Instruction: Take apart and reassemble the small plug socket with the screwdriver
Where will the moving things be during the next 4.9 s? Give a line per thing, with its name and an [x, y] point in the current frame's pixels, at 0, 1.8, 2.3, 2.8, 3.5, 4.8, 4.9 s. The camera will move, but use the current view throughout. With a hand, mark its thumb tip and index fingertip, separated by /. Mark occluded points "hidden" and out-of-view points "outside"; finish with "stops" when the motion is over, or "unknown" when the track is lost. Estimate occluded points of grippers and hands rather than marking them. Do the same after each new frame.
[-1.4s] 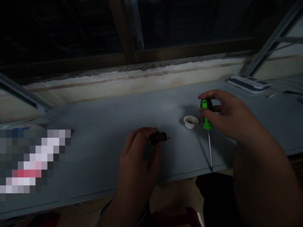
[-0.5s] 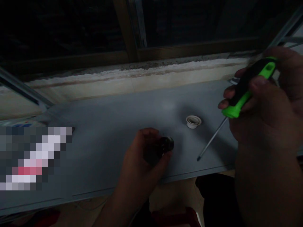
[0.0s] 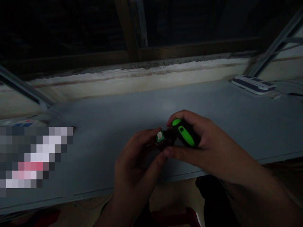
green and black screwdriver: [185, 132] hidden [225, 129] [215, 130] stops
black plug housing half: [162, 140] [160, 140] [164, 143] [164, 142] [170, 145] [147, 132] [147, 132]
dark maroon plug housing half: [168, 137] [165, 139] [169, 143] [170, 140] [177, 144] [193, 118] [191, 118]
small green circuit board with wire: [160, 137] [163, 134] [167, 137] [167, 135] [172, 143] [149, 127] [151, 129]
left hand: [166, 153]/[164, 135] [166, 147]/[165, 134] [169, 149]/[170, 135] [169, 149]/[167, 135] [170, 156]/[175, 139] [147, 136]/[144, 122] [147, 135]/[145, 124]

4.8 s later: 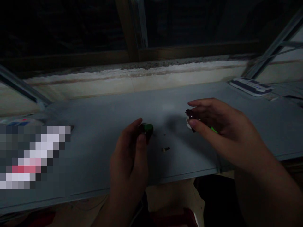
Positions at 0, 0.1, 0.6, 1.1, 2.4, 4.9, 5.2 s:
black plug housing half: [146, 132] [146, 132] [146, 134] [152, 140] [128, 137] stops
dark maroon plug housing half: [192, 118] [190, 118] [188, 122] [182, 134] [177, 134] [177, 139] [177, 139]
small green circuit board with wire: [148, 127] [150, 129] hidden hidden [158, 139] stops
left hand: [146, 136]/[143, 122] [146, 135]/[144, 124] [151, 143]/[148, 139] [156, 147]/[156, 138] [130, 143]/[129, 137] [150, 154]/[147, 152] [175, 162]/[162, 163]
right hand: [189, 125]/[188, 108] [189, 126]/[188, 113] [186, 131]/[183, 118] [183, 144]/[171, 126] [178, 139]/[180, 139] [194, 156]/[183, 144] [177, 167]/[167, 165]

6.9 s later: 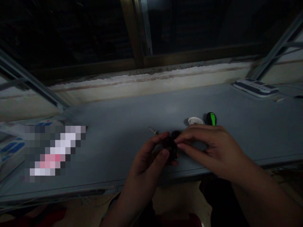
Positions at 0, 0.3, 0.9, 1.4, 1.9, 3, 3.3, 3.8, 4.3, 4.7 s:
black plug housing half: [169, 148] [171, 151] [171, 152] [142, 143] [147, 145] [149, 145] [154, 148] stops
dark maroon plug housing half: [176, 134] [176, 134] [176, 134] [177, 136] [181, 129] [177, 126] stops
small green circuit board with wire: [162, 138] [162, 138] [162, 138] [162, 138] [162, 138] [172, 135] [170, 141] [168, 142] [167, 145] [165, 145]
left hand: [168, 150]/[169, 136] [170, 152]/[172, 138] [172, 154]/[172, 141] [146, 139]/[141, 134] [149, 139]/[148, 132] [155, 144]/[153, 139] [161, 148]/[161, 140] [164, 151]/[164, 140] [159, 147]/[163, 139] [160, 148]/[163, 139]
right hand: [181, 147]/[176, 147] [178, 148]/[175, 149] [176, 151]/[169, 152] [181, 143]/[177, 136] [186, 134]/[183, 134] [174, 141]/[168, 133] [173, 149]/[168, 141] [171, 147]/[165, 142] [169, 151]/[162, 141] [169, 150]/[161, 143]

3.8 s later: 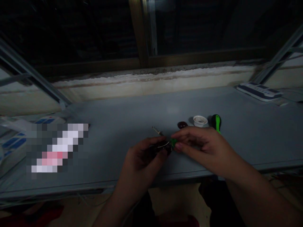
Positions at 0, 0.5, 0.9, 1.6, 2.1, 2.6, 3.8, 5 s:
black plug housing half: [162, 149] [165, 148] [164, 149] [164, 148] [164, 149] [163, 151] [155, 143] [159, 142]
small green circuit board with wire: [173, 143] [172, 145] [170, 145] [170, 143] [169, 146] [166, 146] [147, 138] hidden
metal plug pin with wire: [158, 132] [158, 132] [158, 132] [158, 132] [158, 132] [158, 132] [158, 132] [171, 130]
left hand: [169, 152]/[169, 140] [164, 147]/[168, 139] [165, 148]/[168, 139] [164, 147]/[168, 139] [169, 151]/[166, 144] [167, 148]/[168, 144] [146, 138]/[138, 149] [158, 143]/[157, 141]
right hand: [176, 147]/[170, 142] [174, 152]/[167, 141] [174, 150]/[166, 143] [175, 150]/[168, 141] [173, 150]/[169, 149] [174, 151]/[167, 146] [170, 149]/[162, 140] [177, 134]/[174, 134]

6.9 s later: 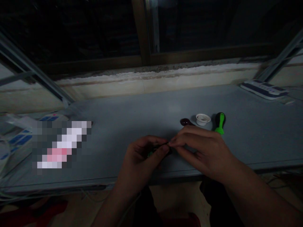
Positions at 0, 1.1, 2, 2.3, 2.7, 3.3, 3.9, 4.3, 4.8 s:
black plug housing half: [160, 150] [159, 147] [158, 146] [157, 146] [156, 147] [156, 148] [154, 148] stops
small green circuit board with wire: [151, 154] hidden hidden hidden [147, 151] stops
short metal plug pin with cream base: hidden [175, 146] [171, 145] [170, 145] [169, 146] stops
left hand: [170, 146]/[168, 145] [165, 144]/[163, 145] [165, 142]/[165, 143] [165, 141]/[164, 141] [166, 142]/[165, 140] [167, 143]/[165, 141] [166, 145]/[162, 144] stops
right hand: [175, 147]/[171, 150] [182, 147]/[183, 150] [178, 145]/[178, 144] [178, 147]/[174, 146] [176, 148]/[173, 149] [177, 147]/[173, 150] [181, 144]/[181, 146] [184, 142]/[185, 144] [199, 126]/[196, 117]

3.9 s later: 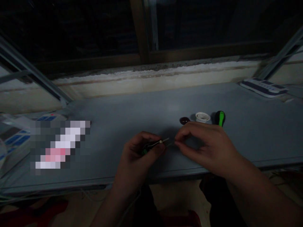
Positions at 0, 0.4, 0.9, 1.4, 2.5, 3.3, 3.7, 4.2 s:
black plug housing half: [152, 147] [152, 147] [153, 148] [152, 146] [158, 142] [166, 144] [169, 147] [169, 151]
dark maroon plug housing half: [185, 120] [185, 120] [185, 120] [185, 120] [187, 125] [200, 121] [190, 140] [181, 148]
small green circuit board with wire: [144, 151] [144, 152] [145, 151] [145, 150] [151, 147] [159, 148] [164, 151] hidden
metal plug pin with wire: [163, 141] [162, 142] [162, 142] [161, 140] [165, 135] [174, 136] hidden hidden
short metal plug pin with cream base: [168, 145] [166, 146] [166, 146] [166, 143] [167, 139] [176, 140] hidden hidden
left hand: [166, 144]/[161, 143] [164, 145]/[160, 143] [164, 143]/[161, 142] [166, 142]/[163, 139] [151, 134]/[162, 132] [161, 136]/[170, 134] [166, 136]/[177, 137] [166, 137]/[178, 139]
right hand: [180, 143]/[180, 145] [183, 141]/[184, 143] [198, 125]/[195, 116] [193, 129]/[191, 119] [192, 127]/[189, 123] [195, 131]/[193, 118] [191, 145]/[185, 133] [188, 155]/[180, 142]

